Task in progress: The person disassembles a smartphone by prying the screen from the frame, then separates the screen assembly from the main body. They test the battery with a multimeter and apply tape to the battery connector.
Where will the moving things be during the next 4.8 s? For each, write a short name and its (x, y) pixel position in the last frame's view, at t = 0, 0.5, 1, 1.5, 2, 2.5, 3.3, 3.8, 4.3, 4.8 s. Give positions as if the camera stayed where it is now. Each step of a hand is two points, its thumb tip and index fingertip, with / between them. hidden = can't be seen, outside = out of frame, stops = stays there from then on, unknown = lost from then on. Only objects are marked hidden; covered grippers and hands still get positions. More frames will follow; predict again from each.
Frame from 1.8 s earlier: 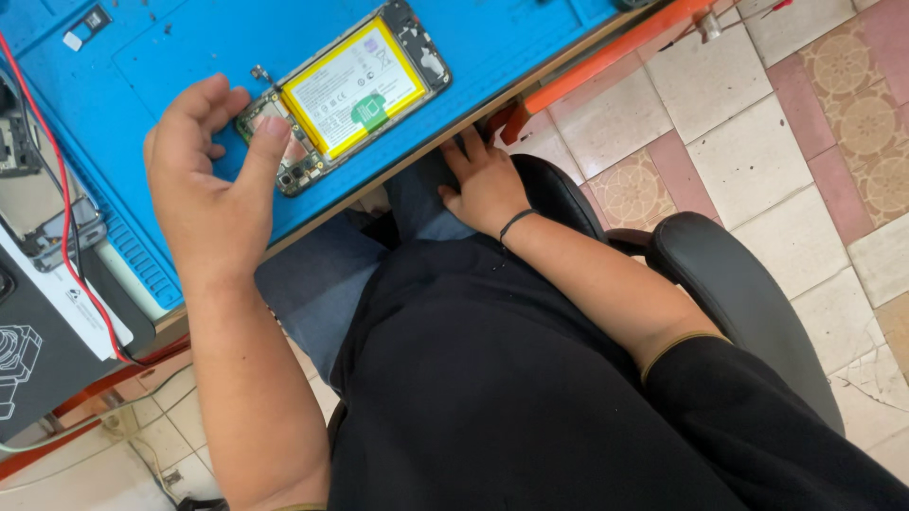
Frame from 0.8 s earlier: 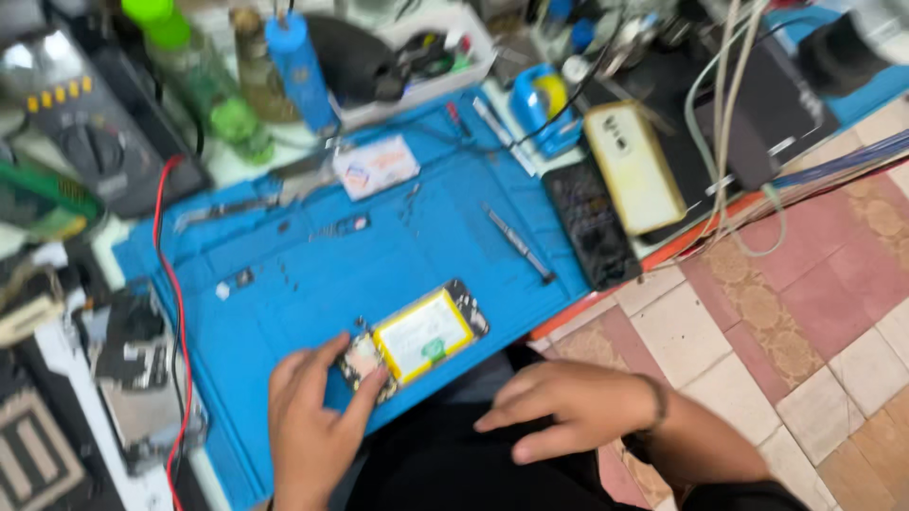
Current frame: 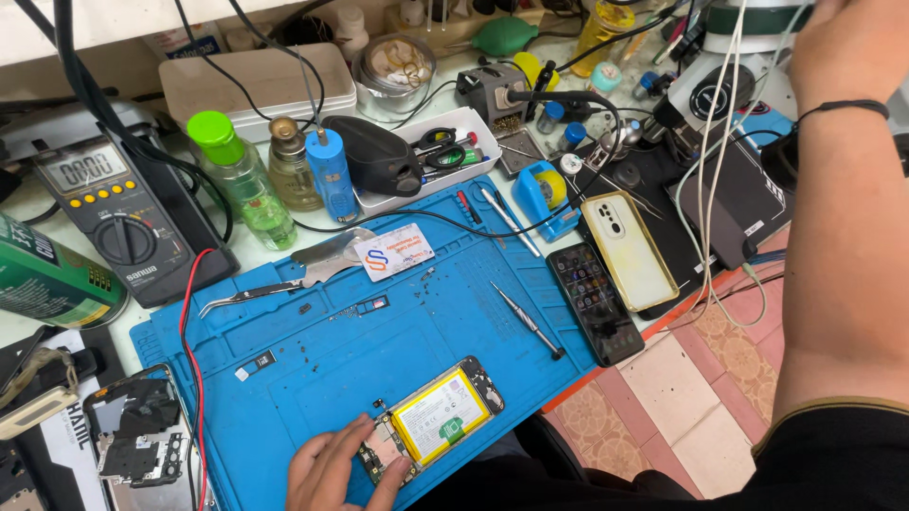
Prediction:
roll of cream masking tape: hidden hidden (520, 472) (547, 503) outside outside (570, 457) (550, 462) (514, 458) (531, 486)
left hand: (399, 465)/(361, 429) (386, 475)/(352, 435) (369, 489)/(362, 429) (468, 425)/(463, 369) outside/(589, 422) outside/(549, 499) (550, 469)/(526, 424) (570, 503)/(510, 428) (563, 493)/(487, 437) outside/(519, 490)

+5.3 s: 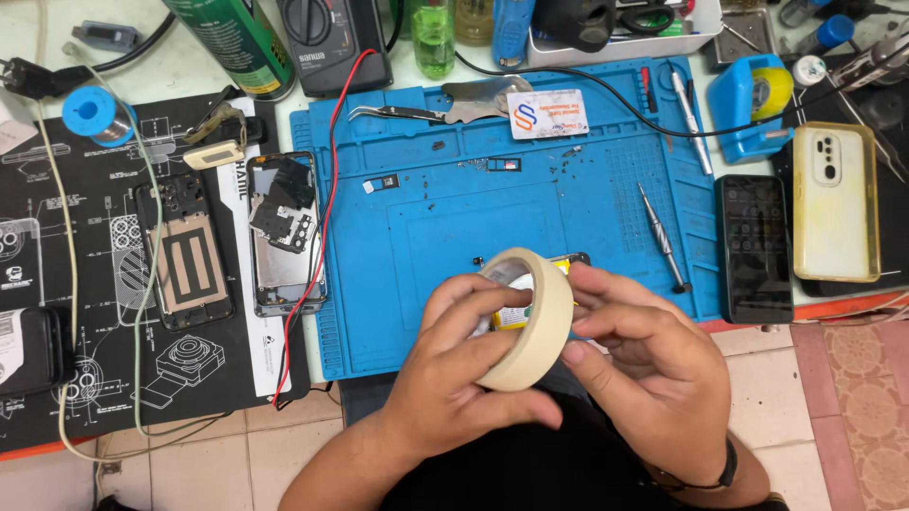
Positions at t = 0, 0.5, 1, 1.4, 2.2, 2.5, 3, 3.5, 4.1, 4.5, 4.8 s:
roll of cream masking tape: (523, 319) (500, 300) (501, 282) (502, 265) (493, 277) (494, 286) (487, 277) (505, 279) (509, 339) (904, 119) hidden
left hand: (557, 417)/(541, 335) (545, 374)/(531, 327) (549, 342)/(536, 308) (547, 322)/(533, 289) (538, 338)/(525, 307) (536, 342)/(522, 315) (526, 322)/(510, 301) (513, 294)/(507, 300) (521, 385)/(520, 360) (453, 323)/(428, 275) (438, 298)/(419, 263)
right hand: (568, 353)/(578, 322) (555, 344)/(565, 316) (558, 318)/(565, 293) (557, 298)/(569, 282) (560, 288)/(574, 267) (559, 302)/(580, 265) (538, 288)/(562, 254) (533, 299)/(550, 284) (559, 374)/(544, 341) (845, 207)/(875, 196) outside

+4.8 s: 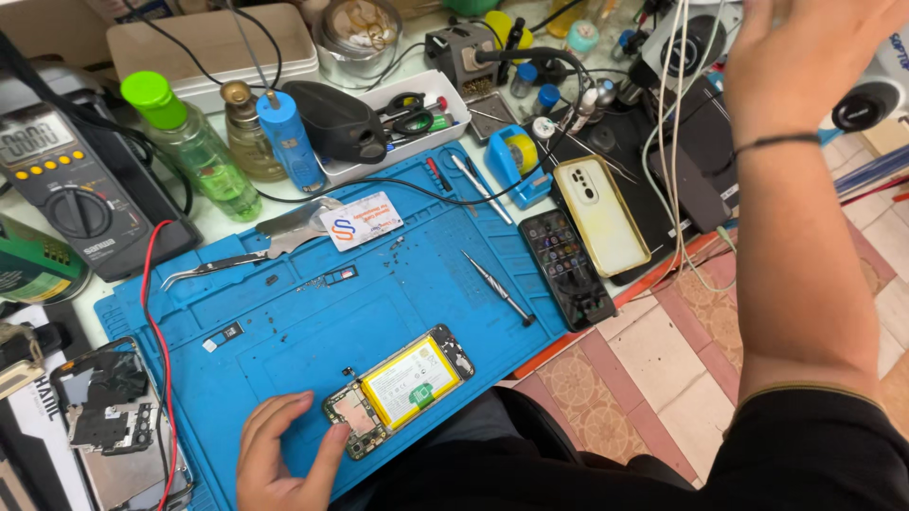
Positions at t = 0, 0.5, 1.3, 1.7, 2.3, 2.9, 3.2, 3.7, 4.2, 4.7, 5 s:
small piece of masking tape: hidden hidden hidden hidden hidden (377, 341) (368, 346) (367, 357) stops
left hand: (341, 429)/(307, 403) (351, 419)/(318, 396) (419, 479)/(368, 431) outside/(370, 432) outside/(327, 422) (401, 410)/(359, 390) (411, 398)/(376, 375) (403, 399)/(378, 377) (402, 399)/(376, 374) (401, 396)/(374, 363) (405, 400)/(379, 377)

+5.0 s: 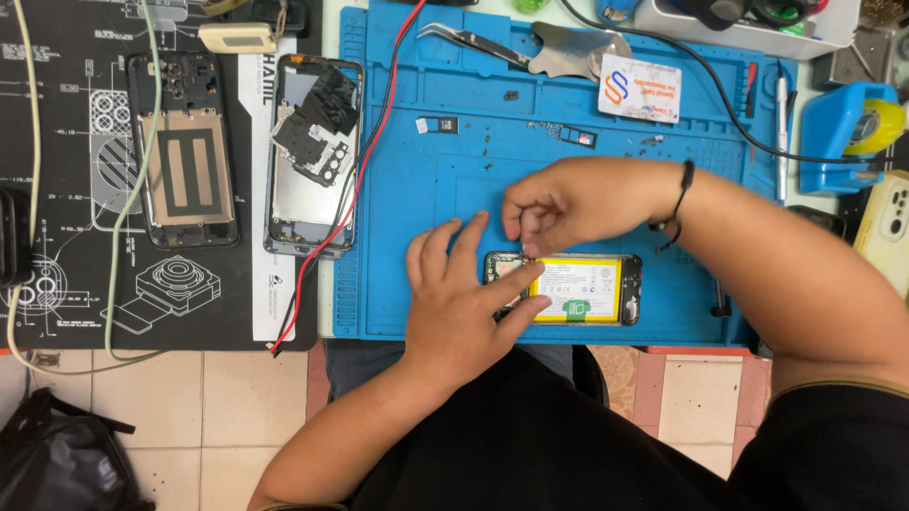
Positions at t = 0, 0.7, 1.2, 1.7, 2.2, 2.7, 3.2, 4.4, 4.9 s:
opened smartphone with yellow-edged battery: (562, 290) (558, 301) (566, 283) (551, 236) (554, 247) (561, 252) (552, 249) stops
small piece of masking tape: (531, 244) (538, 250) (560, 238) (623, 211) (622, 225) (626, 236) (620, 230) (635, 237) (632, 241)
left hand: (541, 300)/(532, 264) (525, 339)/(497, 233) (531, 319)/(471, 224) (538, 256)/(555, 230) (538, 268)/(564, 250) (542, 277)/(564, 262) (532, 278)/(551, 257) (531, 275)/(561, 261) (536, 277)/(564, 261)
right hand: (530, 257)/(517, 243) (572, 352)/(558, 260) (570, 332)/(583, 249) (558, 295)/(577, 223) (591, 243)/(610, 223) (593, 245)/(613, 228) (559, 249)/(569, 229) (627, 259)/(635, 219) (652, 260)/(616, 218)

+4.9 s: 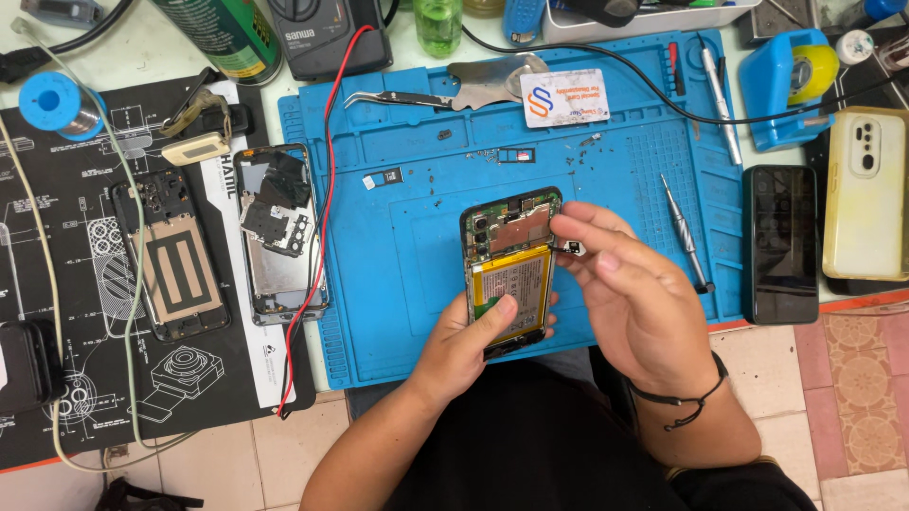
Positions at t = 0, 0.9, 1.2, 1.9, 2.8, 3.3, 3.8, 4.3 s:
right hand: (604, 260)/(563, 227) (641, 234)/(554, 229) (636, 235)/(552, 234) (603, 239)/(589, 218) (552, 209)/(563, 199) (550, 207)/(559, 193) (547, 209)/(547, 195) (540, 213)/(538, 195)

